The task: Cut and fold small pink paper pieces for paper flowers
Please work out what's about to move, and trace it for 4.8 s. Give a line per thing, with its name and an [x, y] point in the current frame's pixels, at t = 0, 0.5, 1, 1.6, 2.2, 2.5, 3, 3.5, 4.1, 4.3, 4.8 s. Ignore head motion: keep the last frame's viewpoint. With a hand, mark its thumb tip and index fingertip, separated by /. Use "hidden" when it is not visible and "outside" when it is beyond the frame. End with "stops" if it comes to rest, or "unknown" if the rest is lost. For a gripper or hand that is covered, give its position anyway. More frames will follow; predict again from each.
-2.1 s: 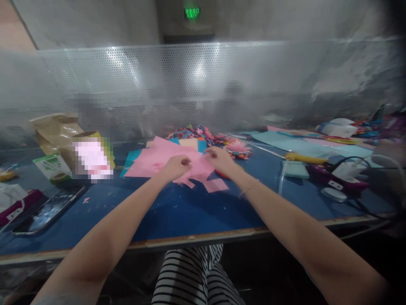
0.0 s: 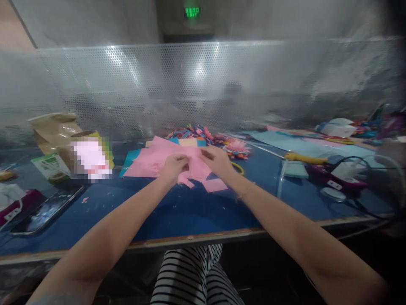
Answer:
left hand: [193, 158]/[189, 160] [188, 154]/[188, 154] [191, 154]/[189, 152] [193, 160]/[194, 155] [193, 159]/[195, 155] [193, 160]/[195, 156] [192, 159]/[194, 156] [189, 157]/[190, 153] [187, 155]/[187, 152] [192, 159]/[193, 156] [193, 157]/[187, 152]
right hand: [201, 156]/[197, 151] [197, 158]/[190, 154] [196, 158]/[189, 155] [198, 154]/[198, 155] [200, 152]/[200, 155] [199, 152]/[199, 155] [196, 155]/[198, 159] [193, 162]/[197, 163] [193, 161]/[194, 163] [197, 155]/[200, 160] [199, 155]/[201, 156]

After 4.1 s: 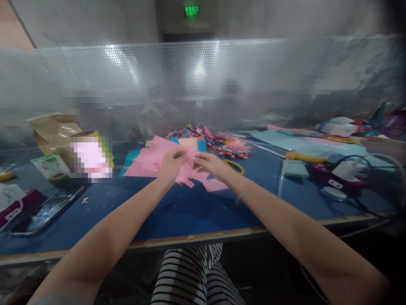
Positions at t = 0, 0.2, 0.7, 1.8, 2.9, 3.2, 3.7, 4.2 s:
small pink paper piece: [190, 158] [195, 158] [193, 154] [186, 155] [175, 146] [173, 144] [180, 143] [181, 144]
scissors with red and yellow handles: [235, 166] [235, 166] [235, 166] [220, 168] [217, 156] [204, 160] [200, 163] hidden
left hand: [187, 155]/[188, 151] [193, 159]/[193, 155] [193, 157]/[188, 152] [186, 151]/[184, 159] unknown
right hand: [193, 161]/[194, 162] [197, 154]/[200, 159] [199, 154]/[201, 156] [217, 167]/[220, 160] [208, 153]/[209, 147] [197, 163]/[195, 157] [196, 166]/[190, 162] unknown

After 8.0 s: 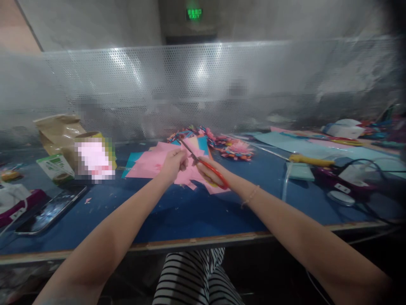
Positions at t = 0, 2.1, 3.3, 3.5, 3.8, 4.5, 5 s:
small pink paper piece: [188, 148] [192, 157] [197, 160] stops
scissors with red and yellow handles: [204, 165] hidden [241, 169] stops
left hand: [187, 151]/[184, 159] [193, 158]/[190, 162] [197, 167]/[195, 162] [199, 168]/[194, 164] [196, 165]/[192, 159] [194, 162]/[193, 158] [197, 161]/[192, 159]

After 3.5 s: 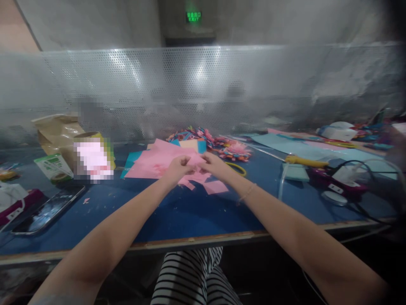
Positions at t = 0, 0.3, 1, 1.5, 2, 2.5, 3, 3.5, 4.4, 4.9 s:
left hand: [197, 168]/[192, 164] [195, 166]/[191, 159] [192, 163]/[192, 159] [195, 161]/[191, 160] [196, 163]/[192, 160] [200, 167]/[194, 168] [196, 161]/[194, 161] [195, 160]/[192, 161] [199, 165]/[196, 167] [201, 169]/[196, 167]
right hand: [198, 165]/[201, 162] [198, 164]/[197, 161] [201, 161]/[198, 159] [198, 160]/[197, 158] [198, 161]/[197, 156] [197, 162]/[195, 153] [196, 165]/[199, 156] [196, 166]/[197, 156] [197, 163]/[197, 155] [199, 159]/[202, 152]

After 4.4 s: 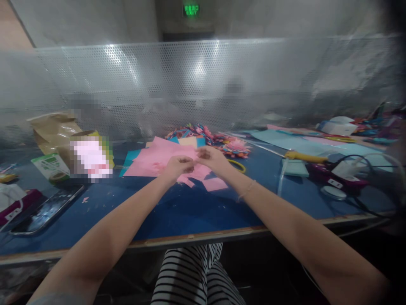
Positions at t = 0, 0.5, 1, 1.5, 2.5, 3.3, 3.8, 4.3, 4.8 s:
small pink paper piece: [196, 158] [198, 157] [198, 156] [199, 156] [194, 156] [197, 157] [189, 156] [191, 156] [185, 155]
left hand: [198, 162]/[194, 164] [200, 166]/[195, 164] [199, 167]/[193, 165] [197, 164]/[195, 167] [191, 158]/[191, 160] [196, 161]/[195, 162] [185, 150]/[184, 154] [187, 152]/[185, 155] [188, 159]/[183, 153]
right hand: [196, 161]/[196, 152] [198, 156]/[200, 149] [199, 156]/[201, 149] [200, 155]/[202, 149] [194, 163]/[194, 151] [194, 163]/[194, 154] [194, 170]/[192, 159] [195, 160]/[194, 156] [208, 161]/[206, 157]

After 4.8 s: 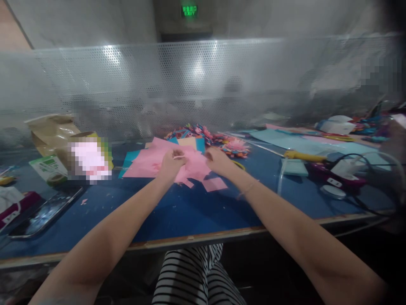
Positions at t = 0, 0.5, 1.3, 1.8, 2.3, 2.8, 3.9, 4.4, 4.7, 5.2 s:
small pink paper piece: [184, 156] [185, 157] [187, 158] [184, 153] [184, 153] [185, 154] [187, 156] [193, 161] stops
scissors with red and yellow handles: [238, 166] [219, 167] [213, 156] [200, 163] [199, 163] [199, 163] [221, 168] [236, 167] stops
left hand: [187, 159]/[182, 154] [188, 158]/[186, 157] [190, 162]/[187, 160] [182, 150]/[182, 155] [183, 149]/[181, 156] [183, 148]/[181, 155] [187, 157]/[186, 158] [193, 160]/[188, 160] [196, 161]/[192, 160] [194, 167]/[190, 164]
right hand: [208, 161]/[205, 157] [219, 166]/[223, 161] [212, 155]/[212, 150] [195, 163]/[195, 165] [193, 164]/[194, 168] [193, 163]/[196, 168] [208, 157]/[208, 158] [194, 164]/[197, 168] [193, 167]/[201, 166] [194, 166]/[196, 164]

